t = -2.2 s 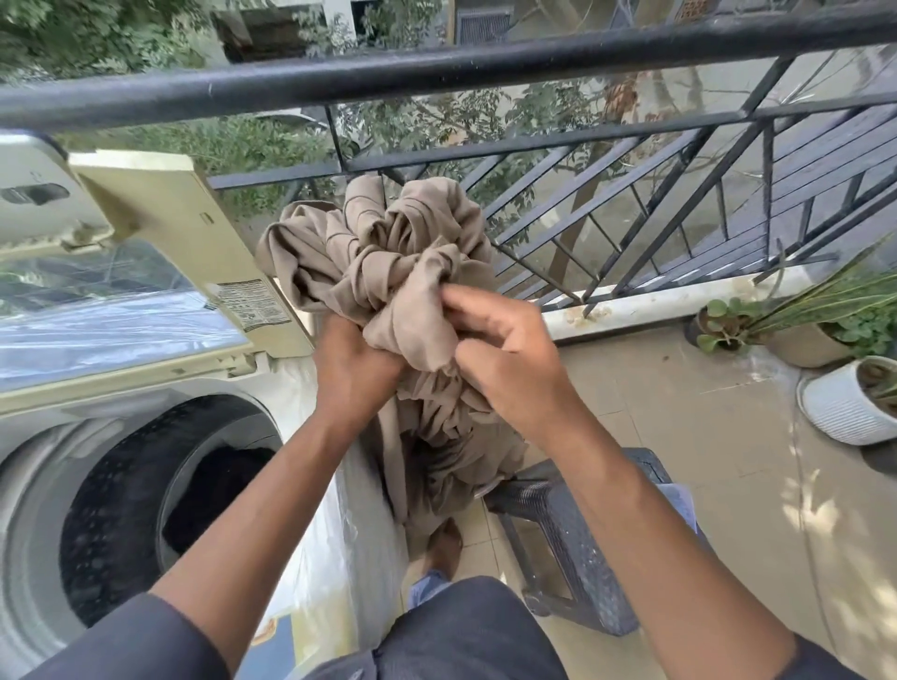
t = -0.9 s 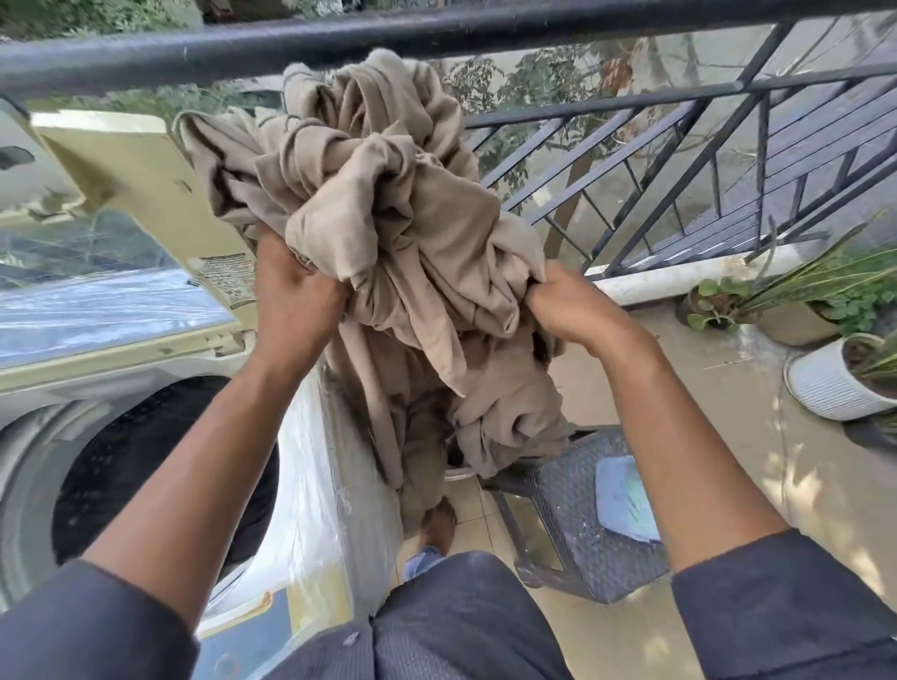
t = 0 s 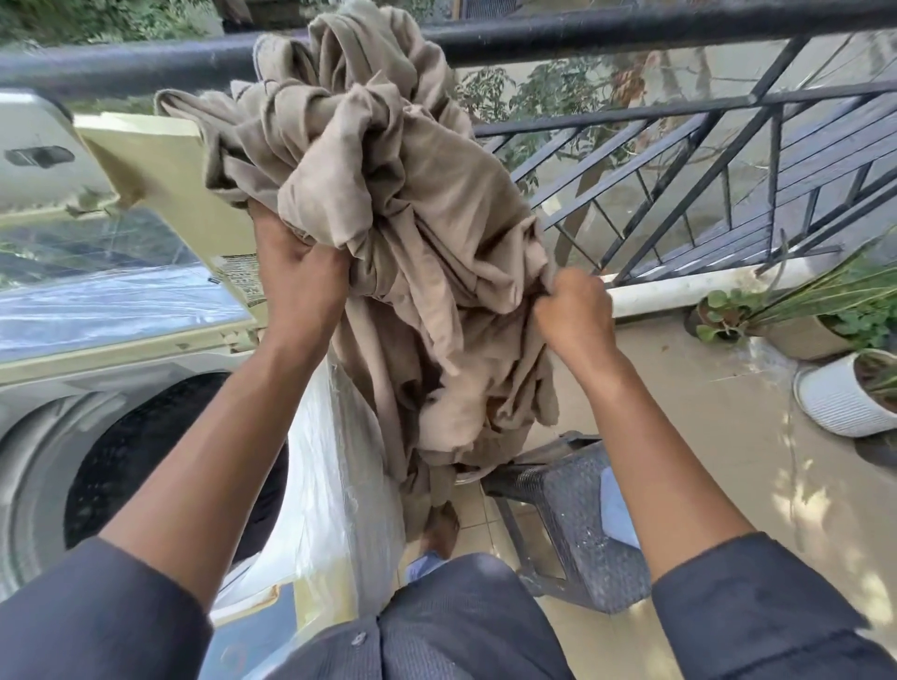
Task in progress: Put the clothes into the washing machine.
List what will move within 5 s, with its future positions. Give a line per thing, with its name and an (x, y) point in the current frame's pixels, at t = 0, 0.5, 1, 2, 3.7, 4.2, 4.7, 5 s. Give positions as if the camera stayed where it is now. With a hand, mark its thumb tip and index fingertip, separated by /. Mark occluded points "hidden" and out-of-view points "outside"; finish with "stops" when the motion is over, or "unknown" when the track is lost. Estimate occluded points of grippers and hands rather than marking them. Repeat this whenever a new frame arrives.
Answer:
beige bedsheet: (399, 238) (406, 241) (401, 230) (406, 203) (412, 264) (417, 248) (421, 236) (451, 273)
left hand: (343, 219)/(293, 174) (349, 205)/(291, 167) (351, 203)/(286, 172) (355, 144)/(325, 117) (415, 243)/(379, 224) unknown
right hand: (550, 306)/(552, 309) (531, 309)/(563, 309) (507, 197)/(484, 190) (472, 396)/(498, 365) (440, 221)/(449, 276) unknown

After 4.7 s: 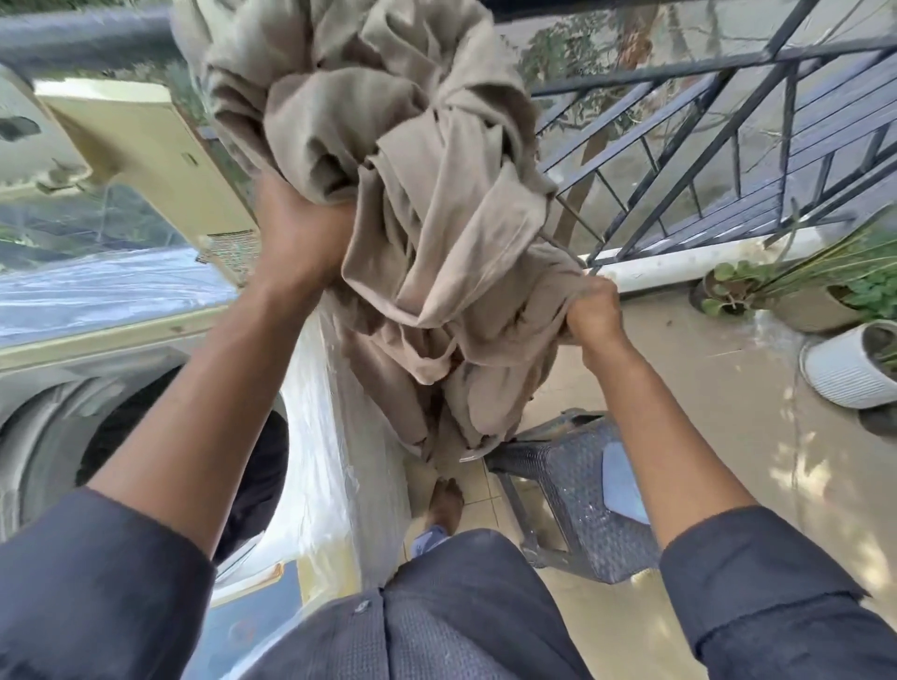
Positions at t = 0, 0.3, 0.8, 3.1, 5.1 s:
beige bedsheet: (413, 210) (445, 247) (409, 230) (498, 211) (455, 380)
left hand: (375, 157)/(356, 146) (404, 233)/(363, 204) (418, 246)/(391, 218) (393, 181)/(335, 125) (368, 399)/(351, 307)
right hand: (567, 295)/(551, 296) (626, 160)/(587, 156) (392, 263)/(404, 147) (556, 205)/(545, 175) unknown

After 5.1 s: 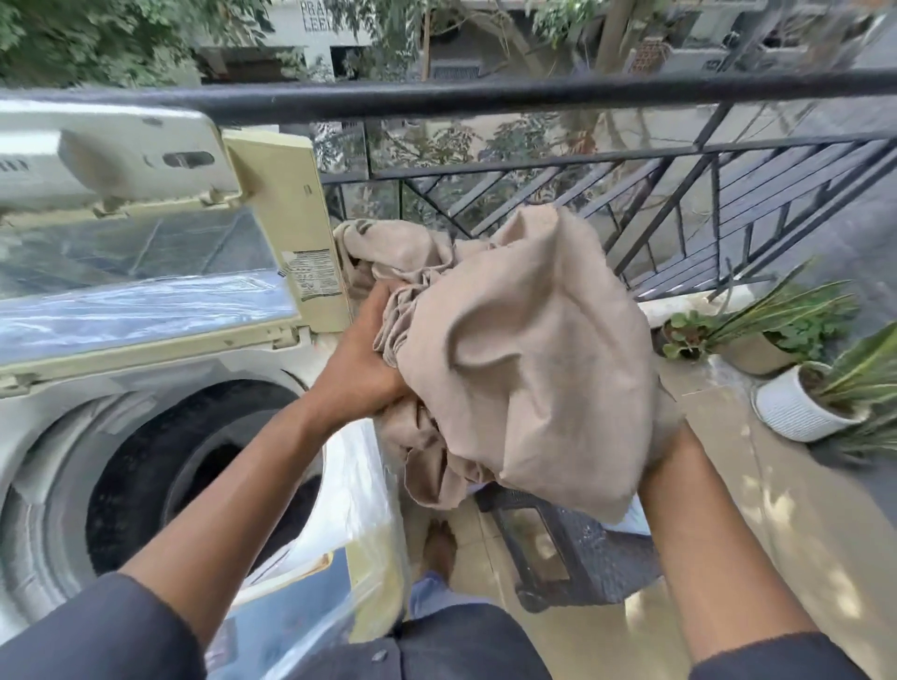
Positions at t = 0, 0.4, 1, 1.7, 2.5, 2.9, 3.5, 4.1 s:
beige bedsheet: (512, 351) (444, 400) (169, 470) (247, 491) (255, 483) (270, 494) (251, 495) (223, 452)
left hand: (450, 362)/(424, 300) (324, 405)/(329, 318) outside (139, 540)/(165, 485) (216, 577)/(231, 561) (208, 569)/(204, 592) (188, 538)/(206, 520) (250, 461)/(274, 440)

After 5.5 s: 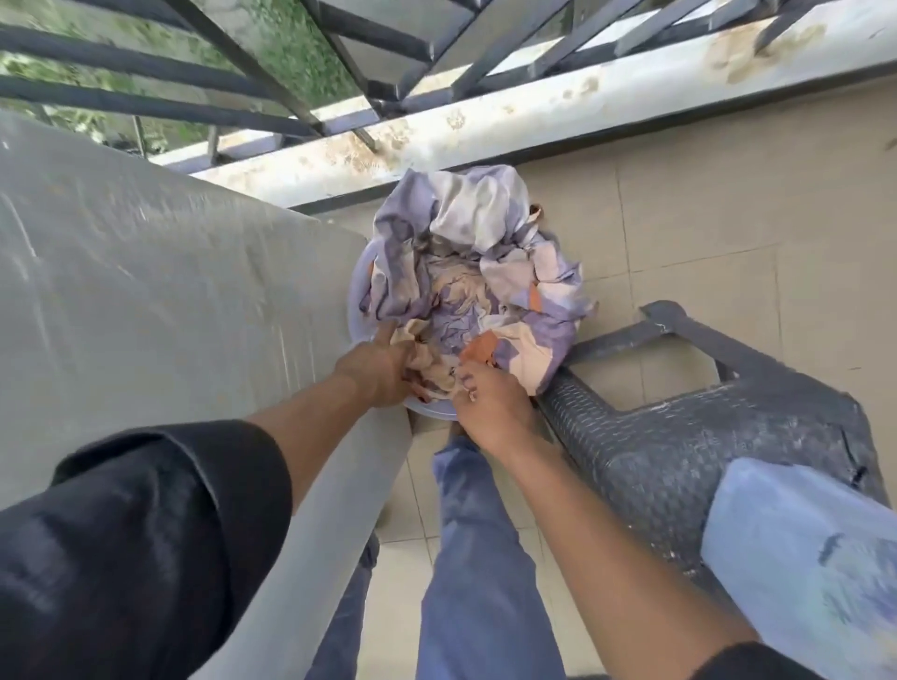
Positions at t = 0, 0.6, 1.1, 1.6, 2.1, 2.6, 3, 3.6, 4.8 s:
purple, orange and cream patterned sheet: (469, 280) (462, 285) (337, 484) hidden hidden hidden hidden hidden hidden
left hand: (405, 386)/(414, 338) (394, 426)/(390, 389) unknown
right hand: (463, 392)/(456, 381) (475, 402)/(471, 381) (416, 515)/(396, 401) unknown

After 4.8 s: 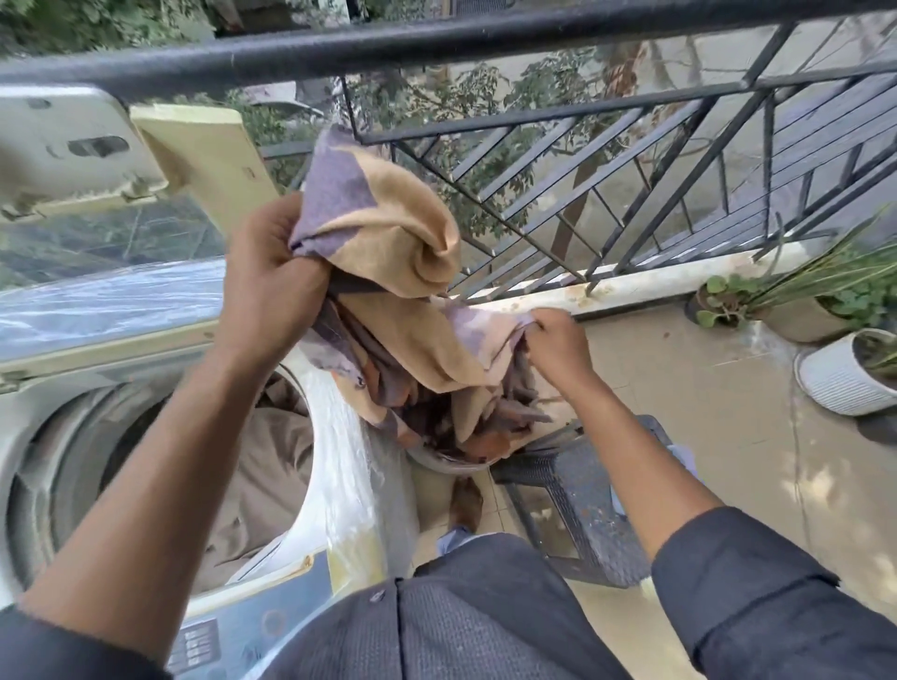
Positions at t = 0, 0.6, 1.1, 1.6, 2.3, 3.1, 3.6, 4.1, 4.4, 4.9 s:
purple, orange and cream patterned sheet: (413, 322) (435, 344) (407, 274) (411, 290) (438, 290) (389, 243) (437, 295) (452, 287) (446, 285) (427, 233)
left hand: (332, 230)/(357, 230) (439, 349)/(435, 315) (389, 216)/(356, 162) (395, 218)/(365, 175) (448, 325)/(428, 268) (397, 215)/(340, 131) (421, 272)/(389, 235) (498, 322)/(475, 269) (445, 277)/(406, 249) (401, 224)/(365, 181)
right hand: (533, 334)/(528, 349) (429, 252)/(419, 274) (479, 388)/(485, 324) (540, 317)/(520, 308) (450, 249)/(420, 227) (482, 372)/(474, 360) (537, 299)/(506, 312) (483, 185)/(477, 247) (477, 273)/(445, 267) (489, 413)/(508, 375)

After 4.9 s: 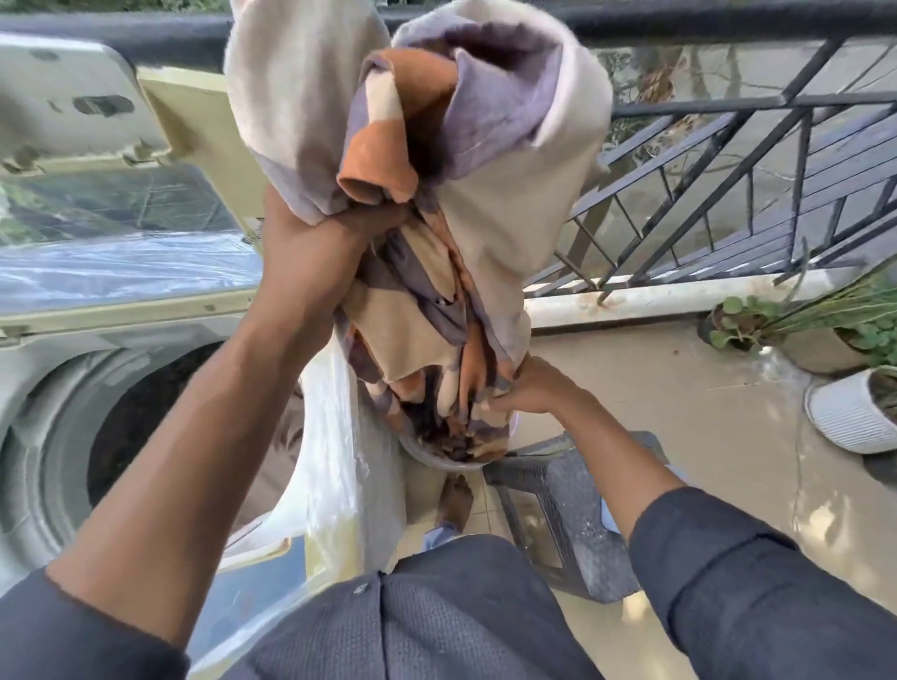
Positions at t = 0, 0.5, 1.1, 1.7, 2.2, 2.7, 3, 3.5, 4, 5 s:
purple, orange and cream patterned sheet: (435, 224) (414, 231) (444, 265) (436, 263) (437, 198) (432, 181) (434, 193) (501, 271) (450, 281) (447, 228)
left hand: (404, 212)/(371, 163) (393, 223)/(362, 179) (412, 271)/(411, 231) (416, 258)/(406, 241) (402, 148)/(393, 121) (392, 106)/(371, 67) (386, 137)/(354, 94) (435, 260)/(382, 186) (446, 283)/(365, 164) (453, 206)/(422, 135)
right hand: (483, 414)/(507, 376) (513, 359)/(514, 354) (485, 272)/(457, 248) (468, 296)/(463, 277) (448, 430)/(471, 386) (415, 422)/(441, 396) (490, 375)/(489, 371) (654, 232)/(625, 227) (412, 308)/(466, 218) (505, 418)/(533, 381)

